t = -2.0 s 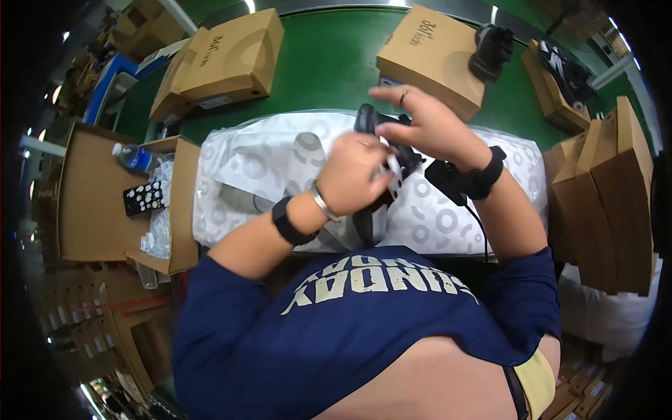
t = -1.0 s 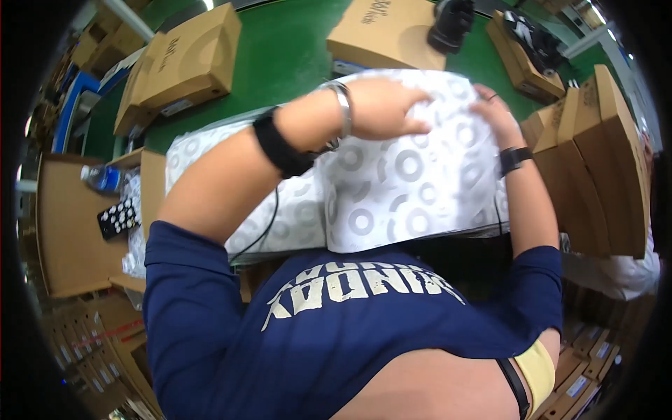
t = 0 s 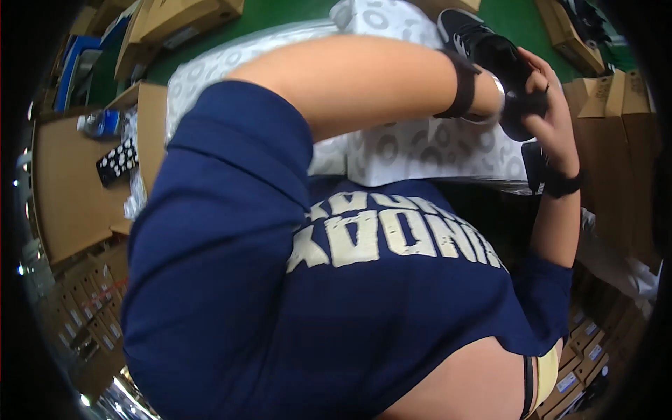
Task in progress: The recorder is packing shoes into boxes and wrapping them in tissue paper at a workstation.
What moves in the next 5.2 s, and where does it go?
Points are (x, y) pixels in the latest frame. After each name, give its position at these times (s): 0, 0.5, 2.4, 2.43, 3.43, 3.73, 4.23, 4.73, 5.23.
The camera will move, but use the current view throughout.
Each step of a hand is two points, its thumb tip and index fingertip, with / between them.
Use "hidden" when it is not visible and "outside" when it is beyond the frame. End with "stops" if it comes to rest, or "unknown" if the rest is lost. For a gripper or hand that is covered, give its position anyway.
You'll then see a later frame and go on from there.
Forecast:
brown 361 kids shoebox: (446, 5) (446, 5) (446, 5) (446, 5) (446, 5) (446, 5) (446, 5) (446, 5) outside
black and silver sneaker: (496, 68) (465, 95) hidden hidden hidden hidden hidden hidden hidden
patterned white tissue sheet: (410, 142) (390, 108) (405, 84) (405, 83) outside outside outside outside hidden
left hand: (464, 132)/(465, 113) (386, 41)/(392, 20) (359, 103)/(339, 48) (359, 106)/(337, 50) (144, 32)/(127, 38) (160, 31)/(151, 43) (150, 141)/(149, 140) (120, 127)/(122, 127) outside
right hand: (522, 103)/(524, 90) (533, 143)/(537, 139) (464, 124)/(452, 85) (460, 128)/(449, 88) (435, 68)/(435, 51) (447, 74)/(446, 64) (448, 64)/(446, 57) (469, 66)/(466, 59) (408, 12)/outside

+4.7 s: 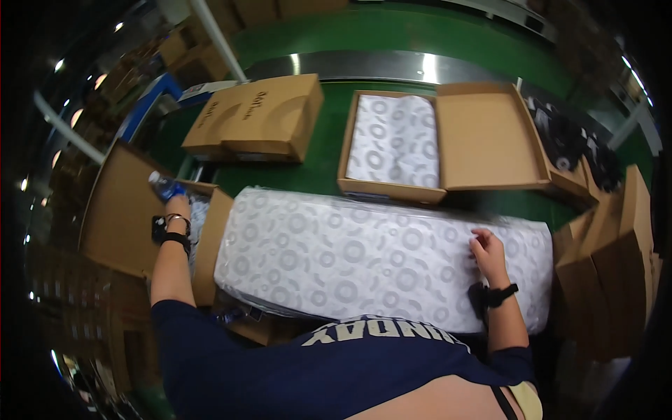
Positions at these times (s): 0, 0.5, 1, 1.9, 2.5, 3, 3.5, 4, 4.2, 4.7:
brown 361 kids shoebox: (441, 145) (394, 142) (408, 137) (286, 119) stops
brown 361 kids shoebox: (572, 184) (572, 184) (544, 160) (473, 168) stops
black and silver sneaker: (551, 134) (551, 134) (551, 134) (418, 231) (392, 252) hidden hidden hidden hidden hidden
black and silver sneaker: hidden (489, 131) (489, 131) (489, 131) (489, 131) (489, 131) (482, 133) (472, 246) (451, 252) (449, 276)
patterned white tissue sheet: hidden hidden (335, 245) (335, 245) (335, 245) (408, 188) (420, 241) (397, 234) (400, 231) (387, 252)
left hand: (178, 199)/(179, 199) (336, 145)/(319, 143) (439, 201)/(443, 170) (398, 227)/(406, 220) (276, 259)/(247, 246) (410, 296)/(421, 257) (444, 289)/(470, 268) (443, 317)/(451, 316) (443, 317)/(472, 303) (395, 254)/(410, 232)
right hand: (469, 238)/(468, 231) (428, 194)/(441, 164) (530, 158)/(543, 185) (454, 190)/(460, 162) (409, 220)/(411, 209) (422, 208)/(416, 186) (483, 152)/(500, 133) (467, 290)/(475, 280) (434, 308)/(429, 307) (522, 292)/(525, 284)

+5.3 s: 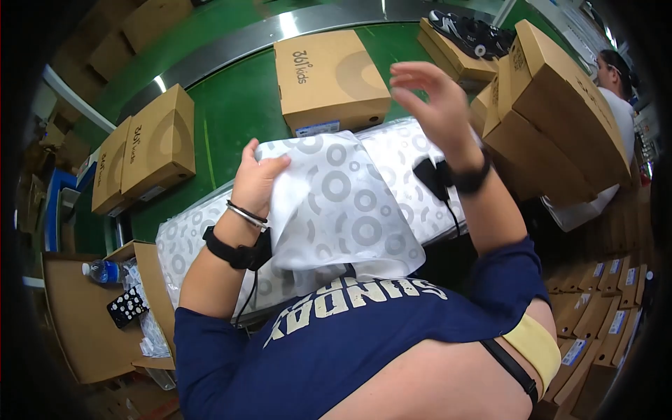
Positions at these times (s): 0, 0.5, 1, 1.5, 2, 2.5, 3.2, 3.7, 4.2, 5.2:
brown 361 kids shoebox: (331, 82) (295, 81) (320, 89) (320, 89) (320, 89) (320, 89) (320, 89) (277, 106) (268, 101) (121, 187)
brown 361 kids shoebox: (454, 58) (454, 58) (454, 58) (454, 58) (454, 58) (454, 58) (454, 58) (454, 58) (435, 63) (334, 87)
black and silver sneaker: (462, 35) (462, 35) (462, 35) (462, 35) (462, 35) (462, 35) (462, 35) (462, 35) (462, 35) (333, 43)
black and silver sneaker: (494, 37) (494, 37) (494, 37) (494, 37) (494, 37) (494, 37) (494, 37) (494, 37) (494, 37) (364, 55)
patterned white tissue sheet: (336, 205) (322, 202) (328, 198) (292, 99) (276, 95) (276, 95) (276, 95) hidden hidden hidden
left hand: (281, 157)/(262, 143) (240, 119)/(257, 120) (277, 193)/(252, 166) (243, 108)/(237, 90) (139, 153)/(140, 155) (137, 269)/(134, 273) (163, 144)/(161, 143) (229, 135)/(203, 144) (329, 124)/(319, 98) (335, 36)/(326, 23)
right hand: (389, 111)/(387, 82) (332, 116)/(342, 88) (387, 152)/(388, 141) (336, 97)/(324, 92) (323, 162)/(313, 144) (361, 160)/(357, 157) (383, 130)/(387, 122) (361, 79)/(368, 68) (412, 76)/(439, 92) (359, 25)/(361, 25)

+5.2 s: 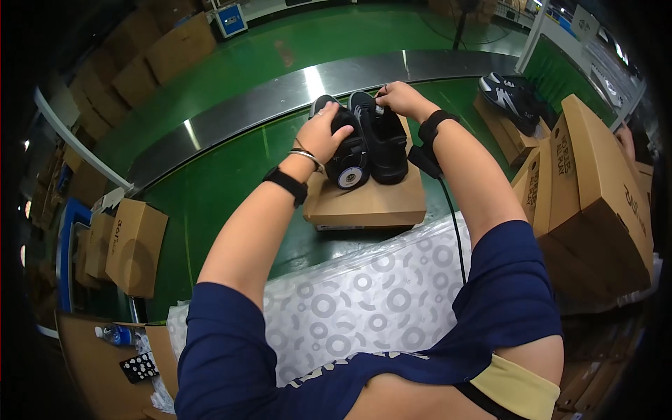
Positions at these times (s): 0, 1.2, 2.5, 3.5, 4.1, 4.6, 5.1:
brown 361 kids shoebox: (365, 187) (365, 187) (365, 187) (365, 187) (365, 187) (365, 187) (346, 181)
black and silver sneaker: (341, 145) (321, 310) hidden hidden hidden hidden hidden
black and silver sneaker: (382, 139) (338, 175) (356, 143) (372, 329) (372, 329) hidden hidden
patterned white tissue sheet: (352, 304) (352, 304) (342, 285) (320, 321) (313, 331) (325, 327) (325, 327)
left hand: (346, 125)/(336, 106) (219, 358)/(196, 357) (396, 330)/(415, 292) (306, 355)/(307, 327) (292, 314)/(292, 275) (262, 231)/(255, 224) (270, 255)/(263, 243)
right hand: (376, 102)/(379, 101) (309, 287)/(305, 279) (355, 168)/(384, 131) (483, 279)/(483, 274) (431, 305)/(431, 300) (377, 222)/(389, 183) (385, 193)/(390, 200)

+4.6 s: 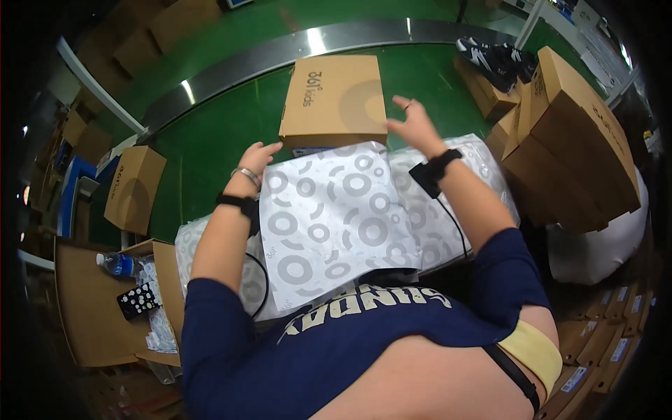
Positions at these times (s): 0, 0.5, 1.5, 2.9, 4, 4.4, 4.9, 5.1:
brown 361 kids shoebox: (334, 102) (350, 102) (331, 102) (331, 102) (233, 124) (171, 162) stops
brown 361 kids shoebox: (485, 92) (485, 92) (485, 92) (485, 92) (405, 96) (320, 125) stops
black and silver sneaker: (486, 63) (486, 63) (486, 63) (486, 63) (486, 63) (294, 110) (284, 105) (233, 124)
black and silver sneaker: (518, 61) (518, 61) (518, 61) (518, 61) (518, 61) (319, 84) (308, 82) (308, 82)
patterned white tissue sheet: (334, 220) (334, 220) (286, 111) (280, 121) hidden hidden hidden hidden
left hand: (274, 148)/(265, 149) (281, 167)/(273, 160) (255, 133)/(235, 113) (172, 177)/(170, 173) (292, 138)/(277, 121) (290, 77)/(284, 71) (285, 138)/(259, 120) (242, 184)/(218, 157)
right hand: (377, 125)/(385, 97) (381, 112)/(385, 125) (317, 119)/(315, 112) (390, 154)/(399, 150) (385, 108)/(411, 113) (314, 67)/(309, 58) (291, 105)/(275, 82) (233, 115)/(236, 50)

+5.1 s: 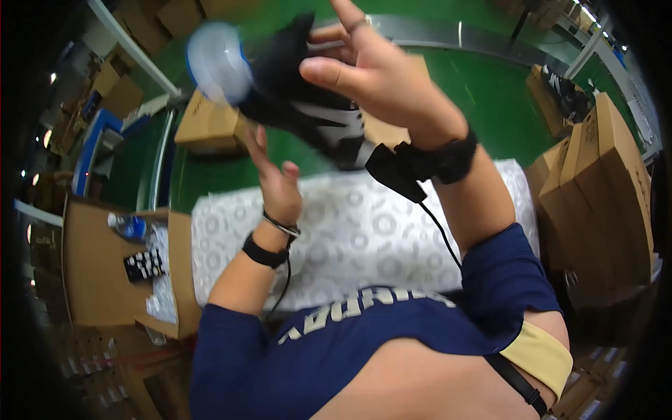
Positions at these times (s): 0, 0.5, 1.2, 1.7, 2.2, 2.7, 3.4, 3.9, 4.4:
brown 361 kids shoebox: (394, 121) (394, 121) (394, 121) (394, 121) (394, 121) (394, 121) (394, 121) (363, 92) (383, 91)
black and silver sneaker: (294, 94) (355, 221) (346, 222) hidden hidden hidden hidden hidden hidden
black and silver sneaker: (377, 67) (377, 67) (377, 67) (377, 67) (377, 91) (410, 231) hidden hidden hidden
patterned white tissue sheet: (357, 236) (357, 236) (292, 230) (388, 225) (392, 222) (349, 231) (378, 205) (370, 220) (386, 201)
left hand: (293, 165)/(270, 127) (242, 258)/(213, 252) (236, 244)/(216, 232) (373, 238)/(379, 201) (374, 243)/(378, 209) (369, 235)/(374, 203) (340, 164)/(350, 150) (318, 125)/(326, 123) (328, 200)/(312, 166)
right hand: (305, 89)/(321, 16) (351, 185)/(354, 171) (341, 188)/(357, 157) (452, 183)/(460, 168) (378, 108)/(386, 90) (502, 234)/(506, 226) (387, 311)/(383, 310) (398, 143)/(419, 106) (440, 205)/(432, 183)

